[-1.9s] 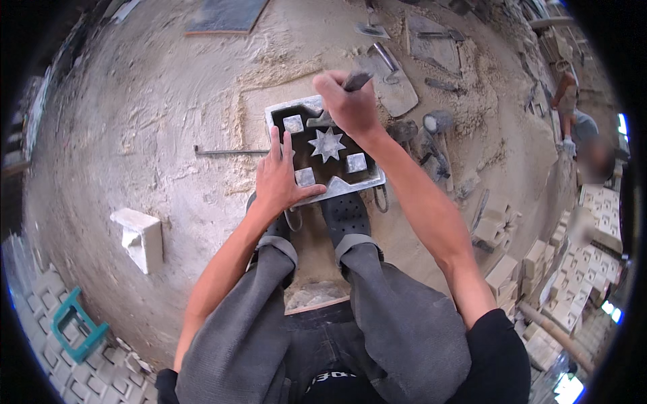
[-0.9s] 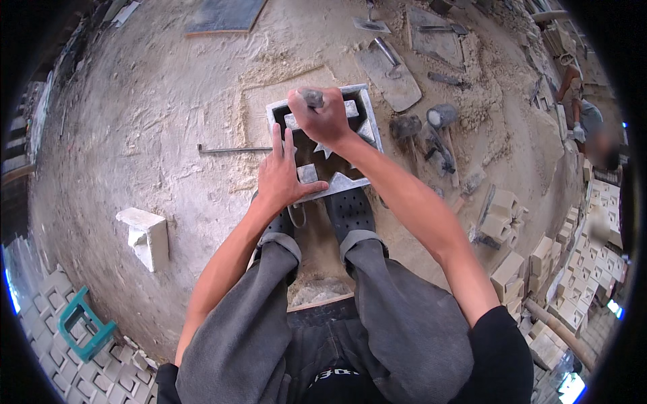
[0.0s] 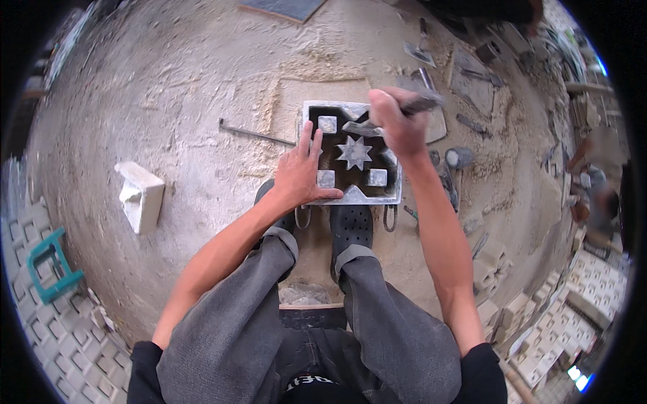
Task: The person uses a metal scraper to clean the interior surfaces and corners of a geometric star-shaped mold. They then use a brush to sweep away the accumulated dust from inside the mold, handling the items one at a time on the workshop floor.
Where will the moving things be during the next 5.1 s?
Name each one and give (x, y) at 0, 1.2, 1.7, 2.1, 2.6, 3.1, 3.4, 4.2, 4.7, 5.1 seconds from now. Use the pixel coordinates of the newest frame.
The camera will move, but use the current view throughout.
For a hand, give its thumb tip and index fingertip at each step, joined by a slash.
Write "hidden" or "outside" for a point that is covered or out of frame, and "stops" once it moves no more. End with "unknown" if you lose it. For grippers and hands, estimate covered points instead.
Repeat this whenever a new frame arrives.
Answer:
long metal scraper bar with flat head: (388, 115) (369, 140) (382, 130) (381, 133) (348, 132) (362, 122) (347, 119) (343, 113) (359, 133) (389, 116)
left hand: (340, 195)/(316, 131) (346, 192)/(299, 134) (345, 191)/(301, 133) (340, 188)/(319, 143) (339, 186)/(299, 151) stops
right hand: (374, 96)/(385, 120) (382, 111)/(393, 145) (380, 110)/(393, 138) (376, 109)/(389, 140) (329, 116)/(347, 134) (339, 101)/(353, 129) (318, 112)/(340, 129) (312, 103)/(338, 121) (329, 126)/(344, 141) (365, 82)/(372, 121)

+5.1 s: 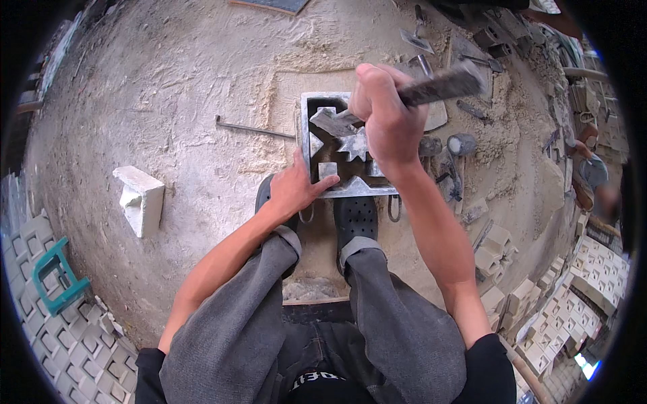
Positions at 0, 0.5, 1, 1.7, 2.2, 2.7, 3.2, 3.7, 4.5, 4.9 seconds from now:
long metal scraper bar with flat head: (386, 103) (362, 124) (354, 130) (366, 111) (365, 134) (408, 160) (399, 164) (375, 169) (430, 193) (400, 195)
left hand: (337, 180)/(293, 148) (337, 180)/(295, 149) (340, 180)/(297, 147) (335, 180)/(293, 148) (337, 178)/(293, 147) (341, 189)/(294, 145) stops
right hand: (359, 70)/(369, 109) (329, 104)/(340, 131) (330, 105)/(339, 129) (341, 91)/(344, 118) (345, 108)/(347, 134) (402, 119)/(401, 165) (376, 132)/(382, 167) (358, 153)/(371, 173) (441, 173)/(437, 199) (399, 173)/(404, 199)

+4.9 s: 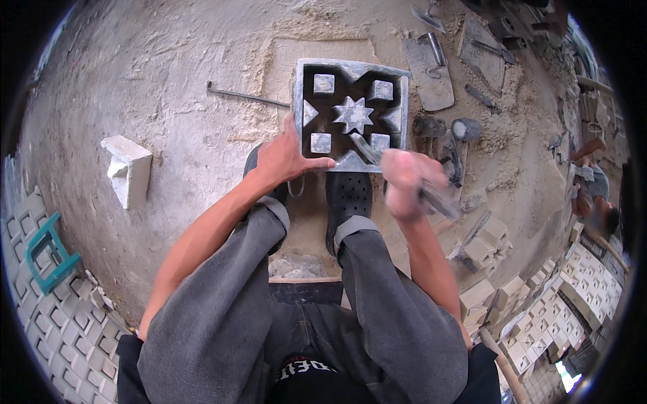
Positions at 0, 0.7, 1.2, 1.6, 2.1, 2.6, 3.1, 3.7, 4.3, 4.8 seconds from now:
long metal scraper bar with flat head: (400, 175) (410, 174) (394, 161) (445, 175) (447, 189) (430, 151) (411, 138) (516, 175) (451, 135) (439, 141)
left hand: (334, 165)/(288, 115) (334, 164)/(289, 114) (336, 167)/(294, 114) (331, 165)/(294, 114) (328, 164)/(293, 112) (328, 163)/(293, 112) (328, 163)/(294, 110) (308, 154)/(291, 130) (299, 158)/(294, 144) (302, 155)/(290, 134)
right hand: (402, 150)/(404, 179) (396, 145)/(397, 167) (391, 136)/(392, 162) (457, 141)/(429, 167) (465, 155)/(439, 191) (434, 120)/(415, 151) (402, 109)/(391, 141) (555, 165)/(516, 174) (433, 100)/(425, 134) (423, 110)/(415, 138)

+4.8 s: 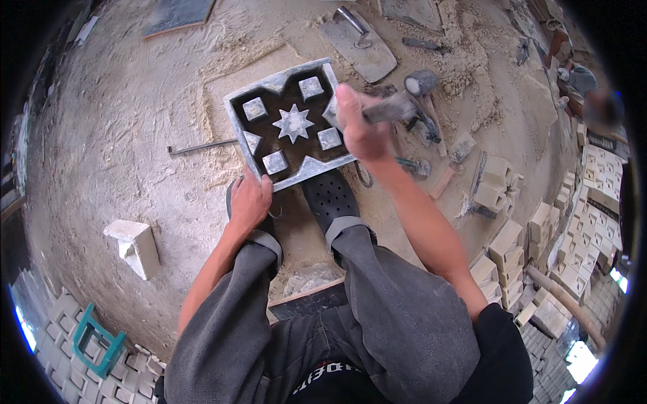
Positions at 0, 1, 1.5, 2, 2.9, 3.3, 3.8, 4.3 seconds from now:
long metal scraper bar with flat head: (368, 113) (377, 109) (337, 97) (343, 85) (344, 47) (333, 45) (330, 54) (335, 52)
right hand: (335, 92)/(343, 122) (375, 71)/(377, 111) (332, 58)/(342, 95) (370, 14)/(384, 79) outside/(328, 40) outside/(318, 38) (326, 5)/(329, 32) outside/(340, 31)

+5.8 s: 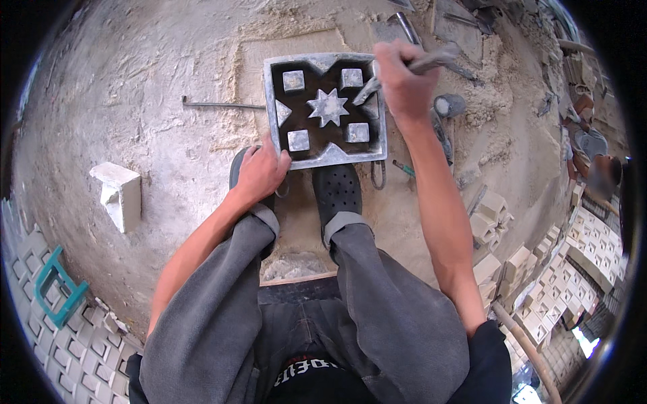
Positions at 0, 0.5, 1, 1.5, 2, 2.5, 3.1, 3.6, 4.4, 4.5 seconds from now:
long metal scraper bar with flat head: (402, 72) (412, 88) (402, 85) (416, 73) (409, 84) (457, 79) (378, 62) (387, 58) (365, 64) (360, 65)
left hand: (285, 156)/(270, 135) (287, 155)/(272, 133) (289, 155)/(271, 135) (286, 156)/(268, 134) (286, 156)/(271, 135) (288, 156)/(271, 135) (292, 158)/(276, 133) (292, 156)/(277, 136) (299, 129)/(279, 81) (331, 112)/(317, 53)
right hand: (380, 51)/(395, 76) (385, 66)/(401, 90) (379, 71)/(395, 91) (404, 47)/(411, 72) (403, 53)/(402, 79) (490, 42)/(474, 77) (386, 17)/(396, 57) (388, 12)/(397, 53) (346, 43)/(349, 68) (343, 59)/(350, 71)

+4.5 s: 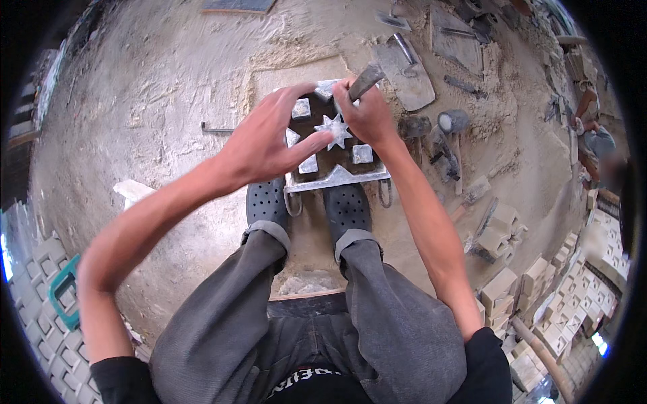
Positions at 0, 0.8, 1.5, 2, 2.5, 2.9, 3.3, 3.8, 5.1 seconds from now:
long metal scraper bar with flat head: (354, 91) (360, 86) (375, 56) (387, 56) (359, 61) (361, 71) (361, 66) (348, 66) (356, 66)
left hand: (326, 137)/(310, 85) (353, 28)/(344, 80) outside/(353, 47) (404, 28)/(360, 54) (397, 41)/(373, 64) (387, 46)/(373, 69) (384, 41)/(379, 67) (369, 40)/(355, 69) (381, 43)/(373, 69)
right hand: (337, 87)/(345, 98) (362, 134)/(375, 140) (363, 134)/(375, 141) (363, 134)/(376, 144) stops

